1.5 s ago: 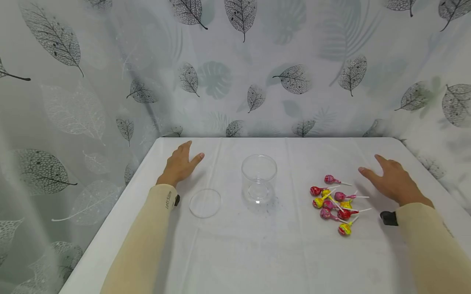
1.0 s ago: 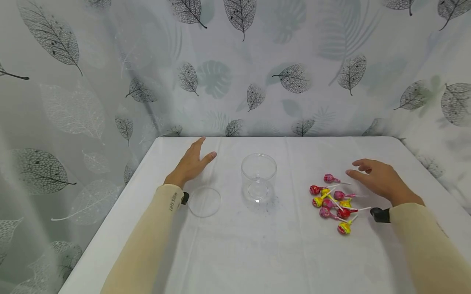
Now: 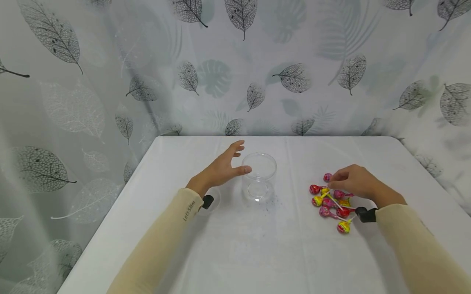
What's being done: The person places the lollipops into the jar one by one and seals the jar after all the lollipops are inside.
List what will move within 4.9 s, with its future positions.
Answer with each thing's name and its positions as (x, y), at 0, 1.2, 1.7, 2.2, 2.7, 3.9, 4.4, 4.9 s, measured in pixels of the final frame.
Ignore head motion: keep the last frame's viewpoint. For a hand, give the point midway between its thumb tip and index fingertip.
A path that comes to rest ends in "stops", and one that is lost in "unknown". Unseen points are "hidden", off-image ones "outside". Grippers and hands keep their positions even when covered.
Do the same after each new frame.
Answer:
red lollipop: (314, 189) (313, 188) (308, 177) (304, 169) (296, 163) (283, 162) (277, 163) (273, 166)
left hand: (250, 154) (262, 167) (262, 168) (265, 168) stops
right hand: (330, 186) (326, 184) (320, 173) (316, 163) (310, 157) (297, 156) (292, 158) (286, 161)

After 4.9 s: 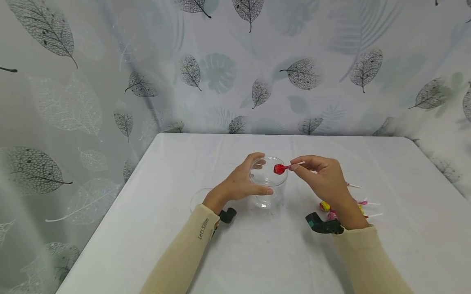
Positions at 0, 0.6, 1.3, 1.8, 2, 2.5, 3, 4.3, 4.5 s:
red lollipop: (280, 169) (276, 175) (274, 179) (272, 184) (267, 185) (267, 185) hidden hidden hidden
right hand: (294, 164) (289, 169) (283, 172) (280, 173) (282, 171) (308, 159) (334, 164) (359, 193) (360, 193)

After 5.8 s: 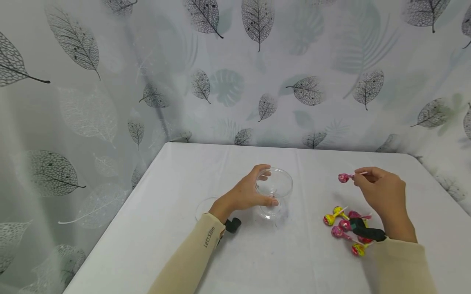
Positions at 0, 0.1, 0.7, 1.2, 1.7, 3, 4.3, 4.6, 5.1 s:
pink lollipop: (344, 178) (341, 176) (328, 171) (316, 169) (303, 171) (282, 182) (279, 187) stops
right hand: (358, 174) (356, 172) (344, 166) (332, 165) (318, 167) (294, 180) (289, 184) stops

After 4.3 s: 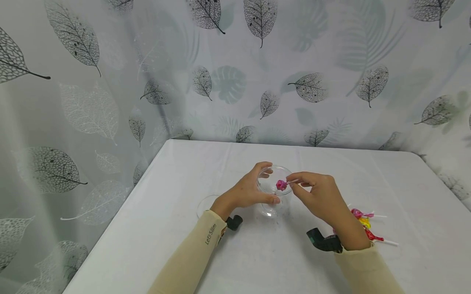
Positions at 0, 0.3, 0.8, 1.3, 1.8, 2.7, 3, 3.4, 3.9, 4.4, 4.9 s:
pink lollipop: (281, 185) (281, 187) (281, 187) (285, 202) stops
yellow and red lollipop: (331, 217) (331, 217) (331, 217) (331, 217) (331, 217) (331, 217) (331, 217) (329, 215) (329, 216) (327, 207) (330, 199)
right hand: (291, 183) (290, 183) (290, 183) (290, 183) (327, 167) (348, 198) (349, 204) (348, 207) (347, 208) (344, 205) (341, 194)

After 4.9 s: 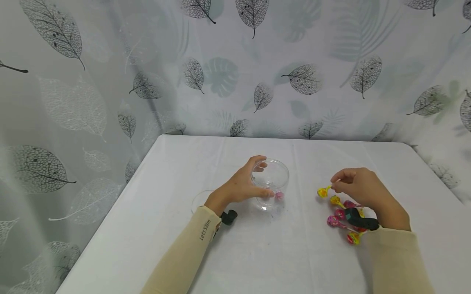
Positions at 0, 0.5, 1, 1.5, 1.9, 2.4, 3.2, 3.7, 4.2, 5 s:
yellow and red lollipop: (323, 192) (318, 186) (316, 183) (315, 180) (313, 179) (309, 177) (306, 175) (304, 174) (300, 171) (285, 173)
right hand: (334, 186) (330, 179) (328, 176) (328, 173) (326, 172) (323, 170) (321, 169) (319, 167) (317, 164) (302, 167)

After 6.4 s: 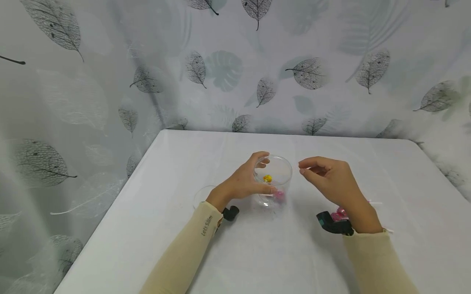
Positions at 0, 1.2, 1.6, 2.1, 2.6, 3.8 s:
yellow lollipop: hidden (335, 197) (334, 195) (332, 188) (330, 177) (326, 167)
right hand: (303, 169) (341, 200) (340, 197) (338, 188) (336, 178) (335, 166)

